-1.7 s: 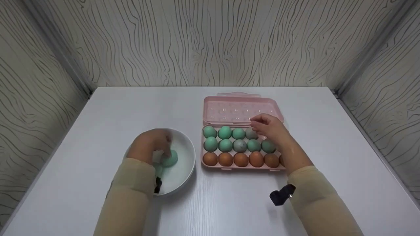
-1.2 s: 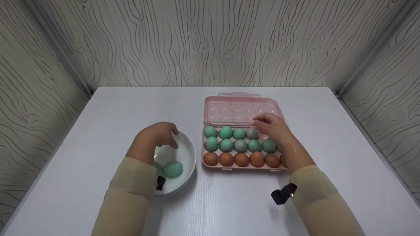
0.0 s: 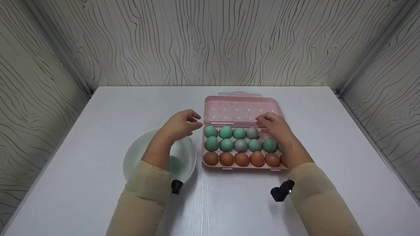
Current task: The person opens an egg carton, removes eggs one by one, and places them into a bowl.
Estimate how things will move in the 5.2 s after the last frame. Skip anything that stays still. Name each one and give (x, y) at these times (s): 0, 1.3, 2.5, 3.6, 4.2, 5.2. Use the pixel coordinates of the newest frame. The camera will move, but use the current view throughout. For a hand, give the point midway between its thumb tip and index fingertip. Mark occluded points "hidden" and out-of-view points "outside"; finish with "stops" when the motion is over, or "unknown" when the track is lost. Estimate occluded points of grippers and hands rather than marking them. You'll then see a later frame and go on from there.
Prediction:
pale gray egg: (253, 132) (250, 133) (249, 121) (228, 123) (218, 123) (179, 125)
left hand: (207, 127) (217, 131) (222, 133) (233, 131) (228, 131) (189, 134)
right hand: (262, 124) (254, 137) (252, 125) (231, 128) (230, 127) (244, 125)

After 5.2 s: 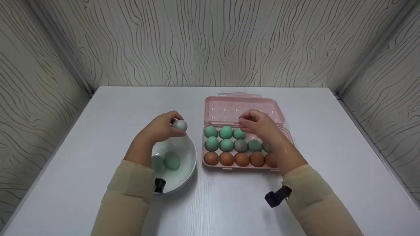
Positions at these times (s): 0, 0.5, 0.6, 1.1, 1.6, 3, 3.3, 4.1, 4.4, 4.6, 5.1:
pale gray egg: (180, 125) (173, 138) (172, 140) (173, 149) (175, 151) (172, 155) stops
left hand: (190, 134) (182, 146) (181, 148) (178, 155) (176, 161) (188, 140) (194, 132) (210, 124) (213, 128) stops
right hand: (244, 126) (248, 126) (248, 126) (248, 127) (248, 127) (249, 128) (249, 128) (245, 132) (243, 132) (241, 134) (242, 136)

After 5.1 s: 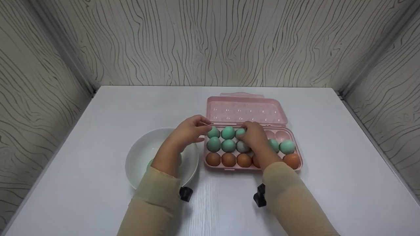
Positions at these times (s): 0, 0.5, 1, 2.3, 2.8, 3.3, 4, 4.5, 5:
mint green egg: (240, 133) (241, 133) (244, 125) (227, 127) (222, 128) (209, 121) (180, 123) (174, 138) (172, 146)
left hand: (217, 131) (217, 132) (218, 131) (231, 134) (231, 135) (217, 128) (189, 131) (182, 147) (179, 154)
right hand: (244, 137) (245, 137) (248, 130) (232, 131) (230, 132) (233, 131) (240, 129) stops

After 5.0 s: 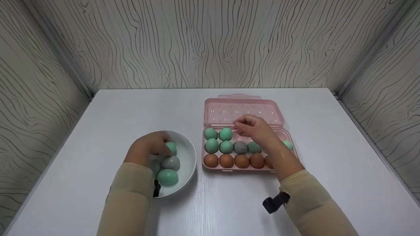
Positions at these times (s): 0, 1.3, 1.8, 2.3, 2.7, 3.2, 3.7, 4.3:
left hand: (177, 156) (179, 152) (182, 143) (186, 136) (197, 130) (218, 132) (229, 132) (234, 134)
right hand: (239, 130) (251, 127) (275, 127) (295, 135) (296, 145) (295, 148) stops

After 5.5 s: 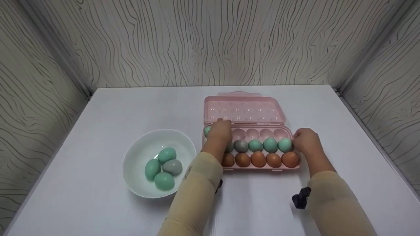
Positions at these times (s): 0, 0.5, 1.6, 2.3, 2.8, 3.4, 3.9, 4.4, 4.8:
mint green egg: hidden (234, 128) (208, 116) (184, 136) (181, 142) (180, 150) (176, 156) stops
left hand: (234, 138) (240, 132) (216, 121) (193, 140) (188, 147) (187, 151) (184, 158) (180, 159) (182, 152)

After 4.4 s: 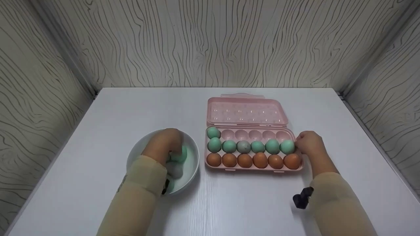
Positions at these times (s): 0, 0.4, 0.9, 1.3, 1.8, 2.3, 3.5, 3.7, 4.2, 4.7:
mint green egg: (213, 133) (213, 133) (213, 133) (213, 133) (213, 133) hidden hidden hidden hidden (219, 120)
left hand: (183, 159) (185, 152) (196, 135) (210, 128) (219, 128) (223, 136) (223, 137) (222, 138) (226, 134) (224, 126)

